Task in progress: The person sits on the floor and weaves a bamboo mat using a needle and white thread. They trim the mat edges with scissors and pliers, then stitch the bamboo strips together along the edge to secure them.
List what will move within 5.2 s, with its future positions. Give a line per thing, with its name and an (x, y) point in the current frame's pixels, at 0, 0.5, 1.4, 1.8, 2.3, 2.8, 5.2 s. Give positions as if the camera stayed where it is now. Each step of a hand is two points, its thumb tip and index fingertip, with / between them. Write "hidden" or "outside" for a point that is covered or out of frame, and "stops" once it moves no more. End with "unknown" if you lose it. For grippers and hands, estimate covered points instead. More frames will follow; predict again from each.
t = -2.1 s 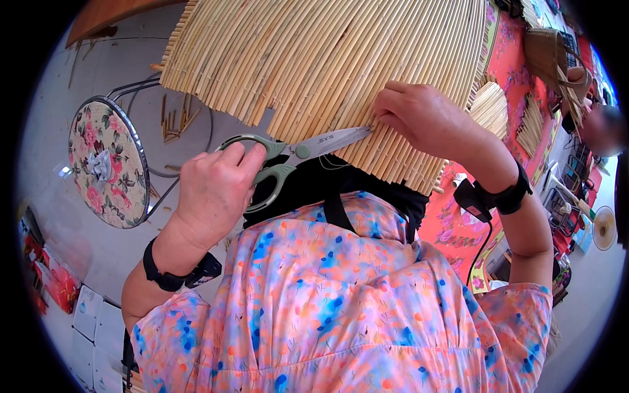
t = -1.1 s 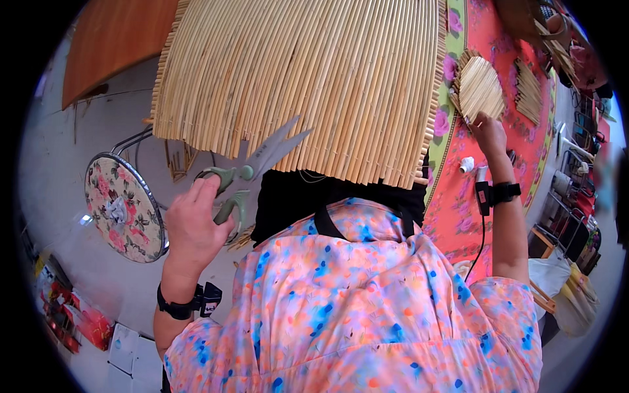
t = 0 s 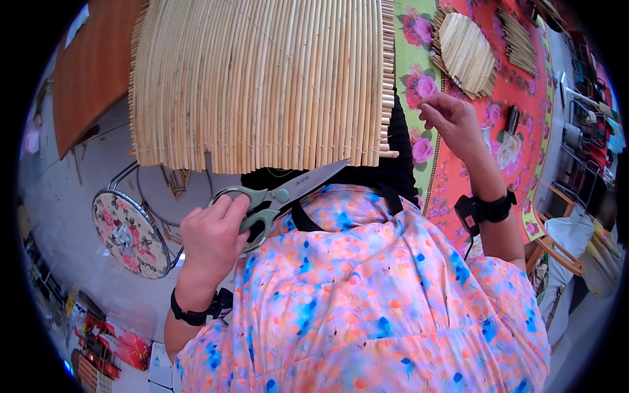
green-handled scissors: (281, 196) (275, 192) (181, 187) (171, 179) (91, 108) (106, 87) (103, 89)
large bamboo mat: (263, 71) (260, 72) (262, 71) (262, 63) (253, 51) (254, 47) (254, 40)
left hand: (243, 228)/(244, 202) (239, 228)/(238, 206) (190, 227)/(175, 215) (193, 212)/(172, 204) (106, 114)/(100, 126) (119, 94)/(109, 103) unknown
right hand: (421, 106)/(419, 106) (402, 108)/(390, 122) (402, 101)/(389, 104) (403, 100)/(394, 106) (407, 101)/(396, 105) (410, 110)/(398, 115) (371, 108)/(357, 116)

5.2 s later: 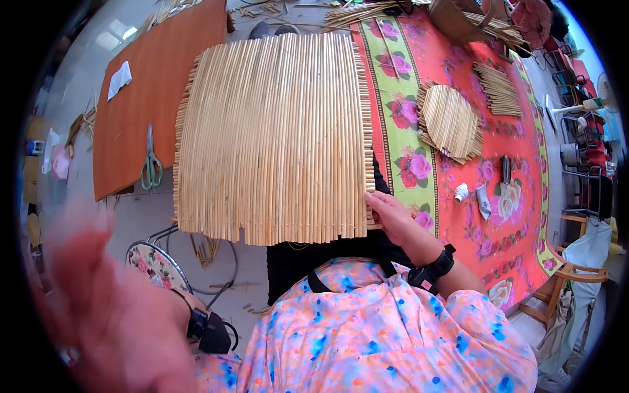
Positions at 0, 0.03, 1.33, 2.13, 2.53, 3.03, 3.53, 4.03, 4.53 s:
large bamboo mat: (273, 140) (273, 139) (270, 131) (305, 147) (426, 151) (457, 63) (384, 81) (350, 92) (349, 120)
left hand: (165, 386)/(64, 260) (199, 354)/(95, 221) (297, 229)/(313, 200) (290, 239)/(325, 220) (322, 262)/(376, 280) (400, 200)/(443, 188) (376, 181)/(388, 150) (364, 211)/(361, 160) (215, 161)/(198, 145)
right hand: (364, 193)/(355, 201) (362, 193)/(353, 200) (349, 185)/(344, 188) (407, 184)/(394, 183) (515, 328)/(504, 275) (556, 155)/(528, 149) (422, 82)/(427, 94) (389, 120)/(393, 125) (399, 170)/(403, 174)

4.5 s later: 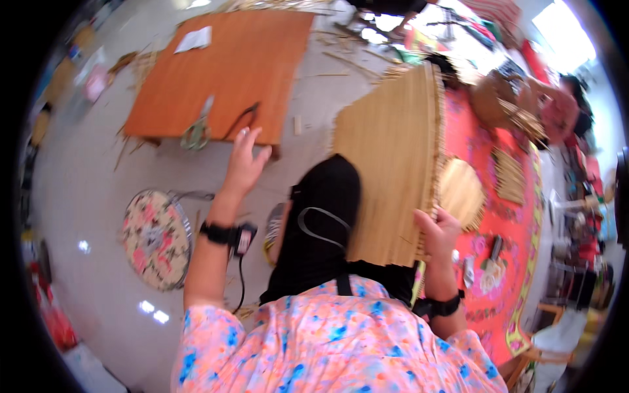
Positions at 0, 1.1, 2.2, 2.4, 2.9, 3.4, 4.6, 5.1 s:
large bamboo mat: (391, 162) (391, 180) (391, 180) (391, 180) (388, 182) (386, 159) stops
dark rusty pliers: (244, 118) (266, 130) (390, 252) (390, 252) (337, 219) (366, 219) (245, 118) (245, 118)
needle with white thread: (460, 293) (460, 293) (460, 293) (431, 270) (343, 201) (393, 191) hidden (393, 249)
left hand: (267, 152)/(256, 131) (262, 127)/(264, 133) (376, 267)/(374, 263) (378, 268)/(376, 263) (332, 245)/(324, 246) (351, 237)/(344, 233) (388, 184)/(405, 169) (323, 163)/(336, 172)
right hand: (417, 211)/(418, 216) (417, 211)/(414, 211) (414, 210)/(412, 210) (410, 215)/(410, 210) (420, 210)/(422, 203) (411, 206)/(406, 204) (437, 218)/(419, 221) (447, 229)/(444, 217)

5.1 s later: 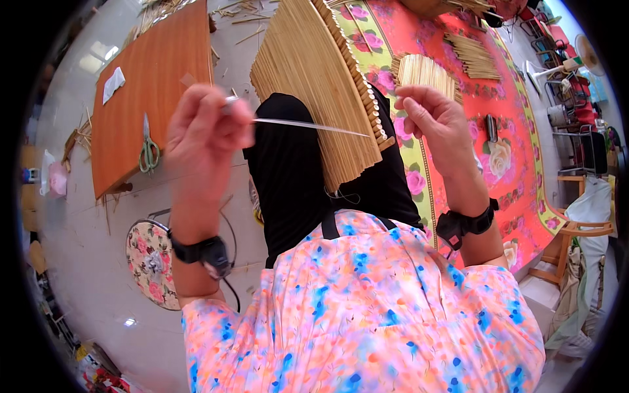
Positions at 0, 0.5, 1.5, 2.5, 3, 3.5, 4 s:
large bamboo mat: (316, 84) (322, 83) (315, 87) (303, 91) (285, 78) (263, 55) (258, 61)
needle with white thread: (251, 120) (83, 182) (300, 135) (305, 55) (308, 22) outside outside
left hand: (207, 99)/(225, 100) (57, 191)/(59, 183) (274, 130)/(276, 127) (352, 124)/(360, 116) (327, 31)/(328, 24) outside outside
right hand: (403, 104)/(394, 94) (359, 160)/(352, 137) (349, 167)/(345, 144) (333, 140)/(330, 127) (311, 105)/(307, 94) (276, 149)/(274, 144) (269, 150)/(269, 147)

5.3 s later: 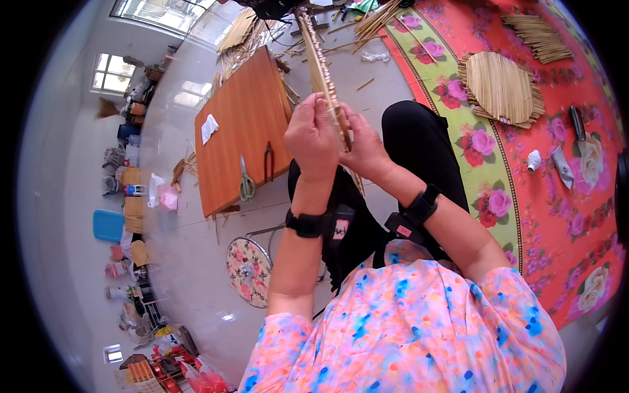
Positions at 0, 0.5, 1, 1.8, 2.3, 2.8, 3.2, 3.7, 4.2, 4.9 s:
large bamboo mat: (324, 84) (357, 114) (345, 127) (338, 123) (346, 127) (346, 139) (345, 138) (342, 138) (349, 137) (347, 144)
needle with white thread: hidden (176, 190) hidden hidden (206, 219) (309, 207) (339, 191) (239, 200) (358, 195) (357, 186)
left hand: (318, 99)/(318, 94) (151, 197)/(154, 184) (171, 231)/(168, 224) (369, 185)/(372, 179) (196, 222)/(198, 220) (292, 199)/(286, 177) (320, 189)/(321, 189) (240, 199)/(234, 188) (362, 198)/(361, 194) (344, 186)/(347, 192)
right hand: (340, 147)/(345, 102) (383, 181)/(385, 134) (390, 207)/(383, 160) (385, 214)/(376, 164) (386, 213)/(378, 166) (379, 221)/(375, 172) (378, 225)/(375, 176) (377, 224)/(373, 178) (379, 233)/(378, 174) (389, 205)/(386, 178)

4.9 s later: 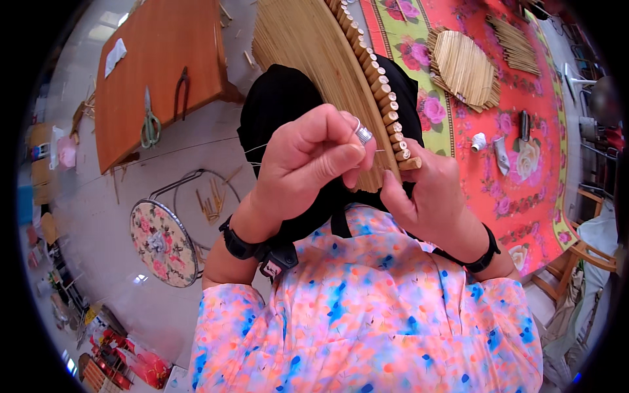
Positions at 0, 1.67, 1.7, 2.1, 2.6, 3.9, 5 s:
large bamboo mat: (334, 79) (343, 86) (343, 86) (343, 89) (342, 90) (343, 92) (341, 72)
needle with white thread: (375, 151) (363, 144) (364, 143) (369, 150) (369, 152) (365, 151) (324, 153)
left hand: (356, 149)/(350, 155) (338, 154)/(346, 143) (337, 153)/(345, 140) (339, 162)/(346, 149) (339, 165)/(348, 153) (335, 161)/(344, 151) (297, 166)/(313, 154)
right hand: (383, 175)/(385, 139) (383, 174)/(396, 144) (384, 172)/(397, 144) (388, 165)/(397, 149) (386, 165)/(397, 147) (385, 167)/(394, 144) (349, 191)/(372, 132)

